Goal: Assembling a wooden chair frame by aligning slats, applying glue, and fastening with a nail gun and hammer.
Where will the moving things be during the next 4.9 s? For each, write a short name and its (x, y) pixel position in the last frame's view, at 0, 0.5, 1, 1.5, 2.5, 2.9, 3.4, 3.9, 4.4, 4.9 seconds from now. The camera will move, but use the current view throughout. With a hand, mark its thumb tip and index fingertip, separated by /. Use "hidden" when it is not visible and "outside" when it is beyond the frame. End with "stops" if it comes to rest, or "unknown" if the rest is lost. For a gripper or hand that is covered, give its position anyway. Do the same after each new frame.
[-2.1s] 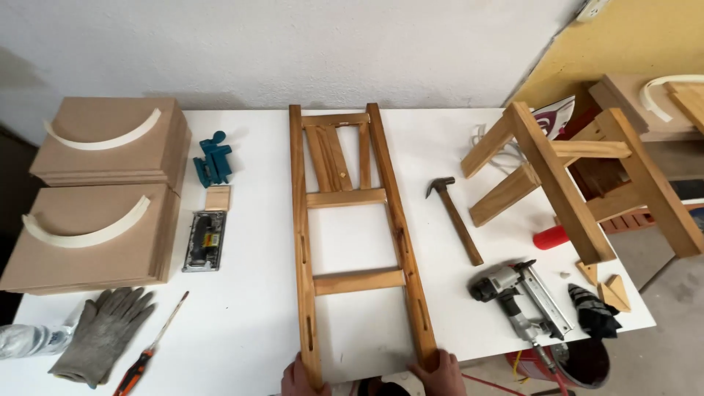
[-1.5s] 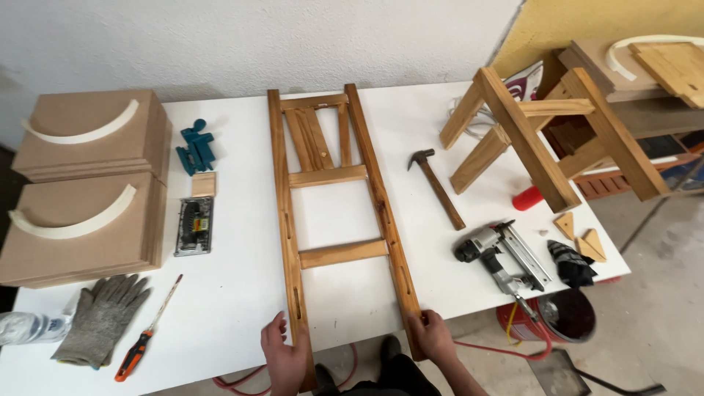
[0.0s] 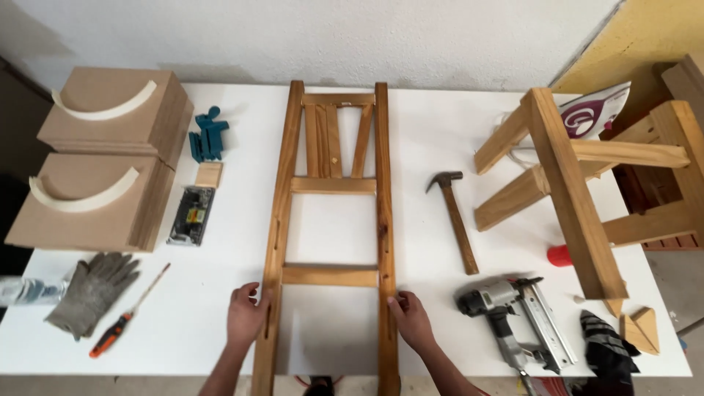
wooden slat with a knot: (333, 142) (333, 142) (333, 142) (335, 147) (348, 149) stops
left hand: (269, 291)/(257, 285) (271, 272)/(262, 263) (296, 181)/(289, 170) (294, 171)/(290, 160) stops
right hand: (390, 298)/(398, 296) (386, 278)/(388, 281) (381, 212)/(384, 216) (330, 138)/(341, 137) (345, 145)/(351, 149) (348, 149)/(353, 151) (348, 145)/(353, 148) stops

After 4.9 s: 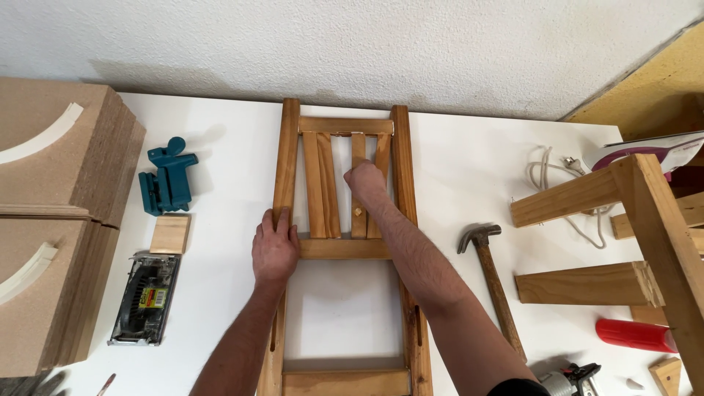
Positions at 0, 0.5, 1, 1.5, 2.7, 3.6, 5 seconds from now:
wooden chair back frame: (342, 249) (342, 249) (342, 250) (342, 249) (417, 340) outside (374, 378)
wooden slat with a knot: (359, 186) (358, 186) (358, 187) (358, 186) outside stops
left hand: (292, 227)/(285, 211) (291, 228)/(284, 211) (291, 229)/(284, 211) (291, 228)/(283, 211) (247, 334)/(247, 303) outside (430, 336)/(468, 336)
right hand: (354, 175)/(359, 179) (352, 173)/(358, 179) (352, 176)/(357, 182) (349, 174)/(359, 179) outside outside outside

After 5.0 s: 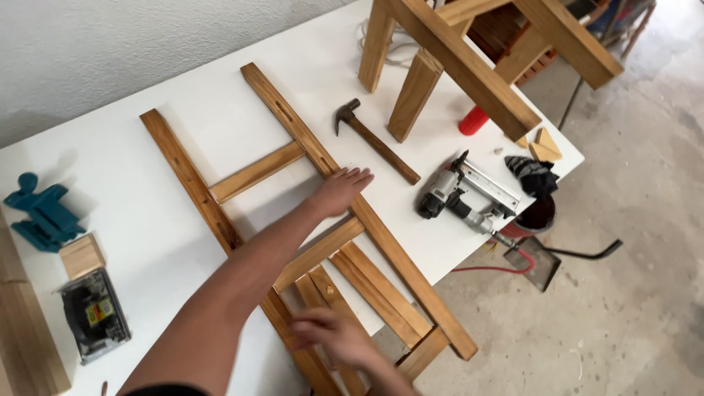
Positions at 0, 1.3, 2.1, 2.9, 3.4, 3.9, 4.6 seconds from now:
wooden chair back frame: (320, 252) (275, 215) (280, 206) (280, 209) stops
wooden slat with a knot: (339, 314) (339, 314) (317, 264) (315, 267) (325, 263) (323, 265) (321, 283)
dark-grained wooden slat: (374, 299) (374, 299) (374, 299) (374, 299) (374, 299) (356, 249) (349, 273)
left hand: (342, 199)/(366, 181) (312, 387)/(298, 390) (316, 270)/(303, 285) (329, 265)/(305, 274) (327, 269)/(336, 274) (334, 266)/(329, 277) (329, 293)/(322, 316)
right hand: (302, 319)/(294, 322) (424, 299)/(425, 298) (363, 262)/(367, 259) (361, 263)/(366, 260) (362, 264)/(366, 262) (361, 264)/(366, 261) (350, 298)/(364, 286)

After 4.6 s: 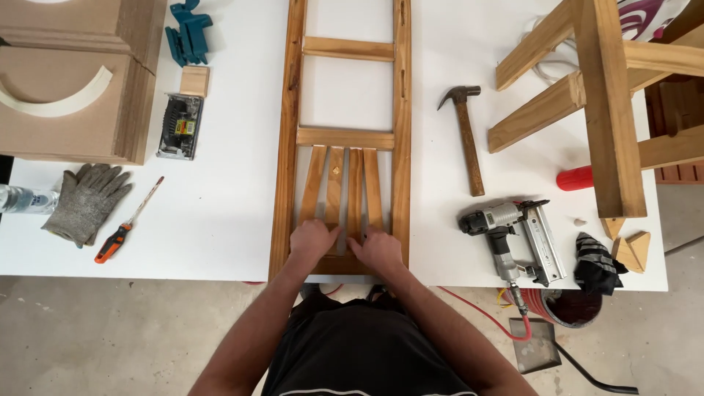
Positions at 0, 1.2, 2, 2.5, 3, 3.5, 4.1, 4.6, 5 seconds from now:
left hand: (338, 227)/(321, 239) (343, 226)/(324, 237) (343, 227)/(325, 238) (342, 227)/(325, 238) (343, 227)/(324, 235) (339, 210)/(322, 193) (339, 211)/(322, 191) (319, 195)/(303, 188) (301, 202)/(293, 186)
right hand: (351, 243)/(368, 242) (343, 239)/(361, 243) (343, 239)/(361, 242) (345, 238)/(361, 242) (344, 238)/(362, 237) (345, 208)/(364, 197) (346, 204)/(364, 194) (365, 193)/(381, 191) (375, 201)/(387, 193)

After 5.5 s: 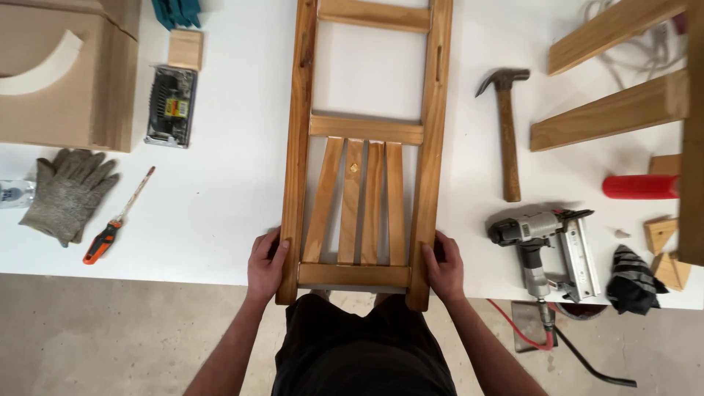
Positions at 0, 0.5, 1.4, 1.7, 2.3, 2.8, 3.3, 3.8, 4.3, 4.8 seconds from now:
pneumatic nail gun: (541, 246) (541, 246) (545, 251) (538, 286) (510, 317) (519, 317) (475, 234) (388, 144) (377, 136) (376, 132)
left hand: (286, 241)/(280, 230) (284, 244)/(281, 232) (350, 201)/(341, 195) (361, 200)/(344, 181) (362, 199)/(349, 177) stops
right hand: (426, 244)/(436, 233) (428, 249)/(435, 237) (524, 268)/(537, 266) (533, 310)/(539, 316) (501, 339)/(502, 349) (512, 340)/(513, 348) (463, 248)/(482, 262) (376, 156)/(402, 163) (367, 150)/(393, 156) (372, 145)/(398, 150)

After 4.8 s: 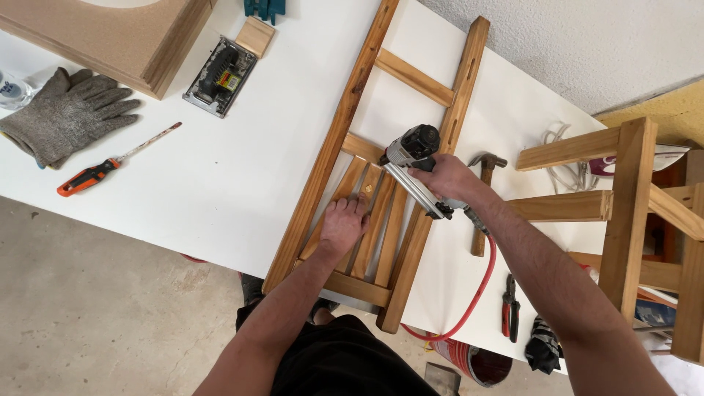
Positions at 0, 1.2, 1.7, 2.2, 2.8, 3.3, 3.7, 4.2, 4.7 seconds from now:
pneumatic nail gun: (415, 164) (449, 185) (443, 178) (439, 176) (437, 175) (483, 230) (498, 303) (493, 329) (492, 337)
left hand: (367, 216)/(362, 197) (382, 232)/(377, 217) (379, 228)/(380, 206) (380, 228)/(382, 205) (379, 228)/(382, 206) (380, 230)/(380, 208) (362, 236)/(365, 225) (329, 246)/(326, 248) (336, 259)/(356, 260)
right hand: (410, 172)/(427, 183) (441, 189)/(455, 201) (436, 185)/(450, 195) (433, 184)/(447, 193) (429, 181)/(446, 195) (473, 237)/(484, 265) (484, 304)/(498, 336) (479, 331)/(487, 364) (477, 343)/(484, 372)

